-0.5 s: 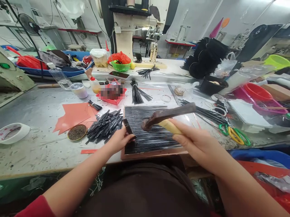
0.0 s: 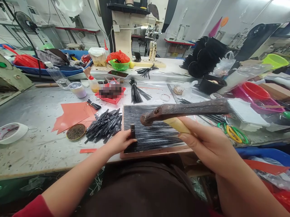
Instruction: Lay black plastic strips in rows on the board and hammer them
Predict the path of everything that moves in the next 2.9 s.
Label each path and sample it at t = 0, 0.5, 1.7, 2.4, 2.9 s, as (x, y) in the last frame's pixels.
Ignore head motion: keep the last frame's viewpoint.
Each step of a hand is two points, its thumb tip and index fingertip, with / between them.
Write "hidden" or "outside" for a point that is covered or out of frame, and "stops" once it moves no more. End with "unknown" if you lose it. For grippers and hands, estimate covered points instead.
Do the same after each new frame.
wooden-handled hammer: (177, 116) (164, 114) (194, 103) (188, 118) (149, 133)
small black metal bar tool: (133, 133) (134, 138) (135, 139) (133, 137) (135, 144)
left hand: (135, 139)/(137, 137) (135, 143)/(135, 144) (135, 145)/(136, 145) (135, 144)/(138, 142) (136, 147)/(137, 146)
right hand: (179, 134)/(168, 118) (173, 129)/(162, 114) (209, 123)/(177, 120) (191, 141)/(179, 120) (166, 150)/(153, 133)

